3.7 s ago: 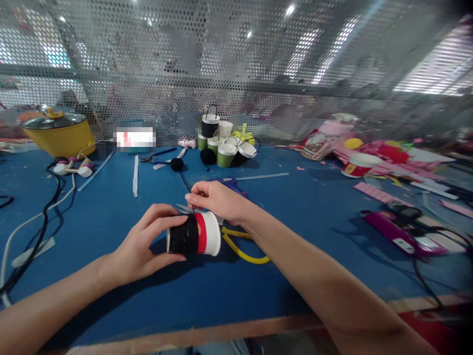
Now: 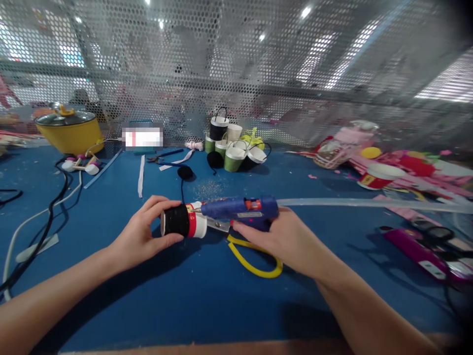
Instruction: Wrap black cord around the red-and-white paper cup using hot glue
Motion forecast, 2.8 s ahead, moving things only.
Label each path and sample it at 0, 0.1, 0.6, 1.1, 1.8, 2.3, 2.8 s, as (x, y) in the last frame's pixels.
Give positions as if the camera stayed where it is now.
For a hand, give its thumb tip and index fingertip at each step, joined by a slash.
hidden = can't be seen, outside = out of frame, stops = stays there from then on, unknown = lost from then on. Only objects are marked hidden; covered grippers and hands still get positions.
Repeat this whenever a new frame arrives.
blue hot glue gun: (242, 210) (242, 212) (239, 217) (239, 218) (238, 212) (240, 211) (241, 221)
left hand: (179, 232)/(182, 205) (180, 230)/(181, 204) (180, 233)/(184, 207) (179, 234)/(185, 208) (175, 233)/(186, 215) (176, 235)/(189, 220) (179, 233)/(184, 207)
right hand: (232, 223)/(235, 229) (231, 225)/(234, 232) (235, 225)/(230, 225) (241, 224)/(231, 231) (237, 221)/(240, 234) (239, 220)/(243, 238) (239, 228)/(235, 235)

